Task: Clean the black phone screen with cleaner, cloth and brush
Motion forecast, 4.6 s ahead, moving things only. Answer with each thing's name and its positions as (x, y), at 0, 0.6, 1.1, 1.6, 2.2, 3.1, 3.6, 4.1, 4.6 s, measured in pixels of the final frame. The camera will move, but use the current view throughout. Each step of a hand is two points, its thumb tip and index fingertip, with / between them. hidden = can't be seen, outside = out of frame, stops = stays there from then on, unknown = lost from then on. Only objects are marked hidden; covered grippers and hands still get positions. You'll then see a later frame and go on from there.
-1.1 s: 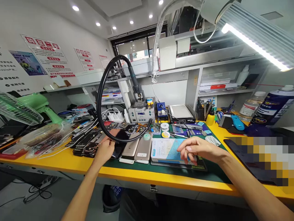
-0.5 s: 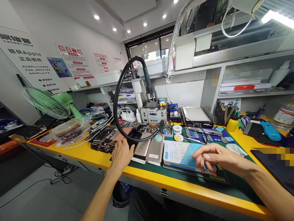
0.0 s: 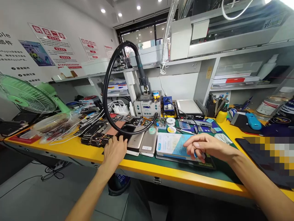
white-front phone with gold back: (149, 141) (149, 141) (149, 141) (149, 141) (149, 141) (150, 143) (138, 136) (166, 140) (168, 141)
small round mint-green disc: (152, 130) (152, 130) (152, 130) (146, 123) (141, 117) (141, 124) stops
left hand: (125, 140)/(121, 139) (124, 148)/(124, 143) (139, 149)/(141, 142) unknown
right hand: (193, 146)/(185, 147) (193, 146)/(185, 147) (193, 145)/(184, 147) (193, 145)/(185, 147) (192, 146)/(184, 148) (190, 147)/(183, 148) (191, 147)/(184, 147) (183, 133)/(182, 139) (179, 141)/(183, 147)

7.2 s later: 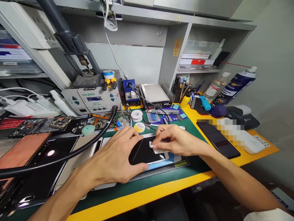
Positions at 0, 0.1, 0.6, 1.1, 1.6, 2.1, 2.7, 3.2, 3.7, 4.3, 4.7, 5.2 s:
white-front phone with gold back: (142, 152) (141, 152) (141, 151) (140, 150) (143, 151) (144, 151) (142, 152) (141, 152) (143, 151) (145, 148) (154, 147) (156, 146)
small white cleaning cloth: (156, 147) (153, 146) (152, 143) (150, 137) (152, 142) (152, 144) (153, 143) (161, 137) (176, 117) hidden hidden hidden
left hand: (147, 165)/(144, 143) (147, 165)/(144, 143) (147, 163)/(143, 144) (147, 164)/(143, 145) (147, 165)/(142, 146) (147, 164)/(143, 146) (147, 165)/(144, 145) (136, 173)/(138, 144) (135, 167)/(134, 142) (137, 162)/(136, 138) (141, 159)/(139, 123) (141, 143)/(137, 148)
right hand: (153, 146)/(152, 146) (151, 146)/(150, 147) (150, 144)/(149, 144) (150, 141)/(149, 141) (150, 141)/(150, 143) (151, 143)/(153, 147) (153, 143)/(154, 148) (157, 132)/(161, 136) (175, 114)/(174, 116) (169, 123)/(168, 127) (168, 134)/(168, 134) (169, 131)/(167, 132)

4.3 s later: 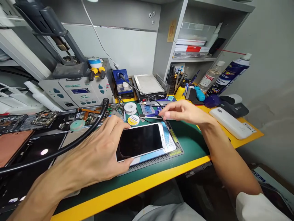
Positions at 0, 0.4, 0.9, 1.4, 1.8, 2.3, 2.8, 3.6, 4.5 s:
white-front phone with gold back: (139, 141) (148, 138) (149, 137) (148, 139) (144, 129) (148, 123) (149, 120) (150, 124) (149, 126)
left hand: (131, 154)/(129, 130) (134, 152)/(131, 114) (133, 135)/(129, 141) (128, 125)/(123, 144) (115, 117)/(119, 125) (126, 117)/(149, 118) (124, 113)/(148, 117) (128, 117)/(149, 120) (134, 124)/(132, 124)
right hand: (163, 114)/(162, 118) (162, 125)/(162, 125) (164, 122)/(161, 123) (163, 122)/(158, 124) (162, 105)/(163, 117) (163, 99)/(155, 104) (168, 96)/(164, 100) (163, 100)/(156, 102) (161, 103)/(157, 105)

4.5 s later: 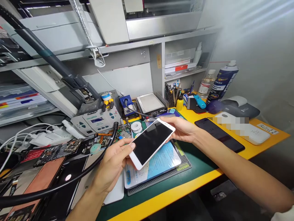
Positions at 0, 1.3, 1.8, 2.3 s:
white-front phone with gold back: (151, 142) (107, 187) (113, 175) (108, 188)
left hand: (136, 143)/(136, 142) (122, 169)/(108, 170) (124, 162)/(108, 163) (117, 207)/(112, 177)
right hand: (160, 120)/(156, 123) (153, 144)/(150, 147) stops

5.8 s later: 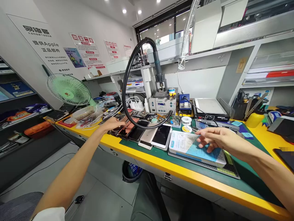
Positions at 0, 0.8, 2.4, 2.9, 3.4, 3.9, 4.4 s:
phone screen panel with copper-pink back: (130, 124) (130, 124) (127, 123) (115, 116) (136, 132) (198, 131) (194, 130)
left hand: (124, 124)/(122, 123) (129, 127)/(127, 125) (131, 128)/(128, 125) (117, 116)/(113, 117) (142, 139)/(131, 146) (190, 136)/(180, 133) (186, 135)/(184, 128)
right hand: (199, 132)/(196, 136) (199, 133)/(196, 137) (200, 133)/(195, 136) (201, 133)/(197, 138) (203, 130)/(197, 131) (209, 139)/(201, 127) (208, 141)/(201, 135)

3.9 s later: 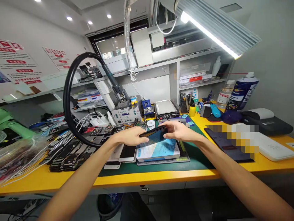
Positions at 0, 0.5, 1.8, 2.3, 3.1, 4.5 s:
phone screen panel with copper-pink back: (153, 134) (151, 135) (150, 140) (153, 139) (154, 141) (158, 142)
left hand: (149, 141)/(141, 140) (147, 140)/(146, 133) (140, 145)/(143, 143) (141, 146)/(147, 144) (147, 151)/(152, 134) (82, 168)/(82, 156)
right hand: (164, 138)/(158, 129) (164, 140)/(159, 136) (160, 140)/(155, 140) (164, 151)/(156, 132) (166, 150)/(158, 135) (165, 145)/(160, 138)

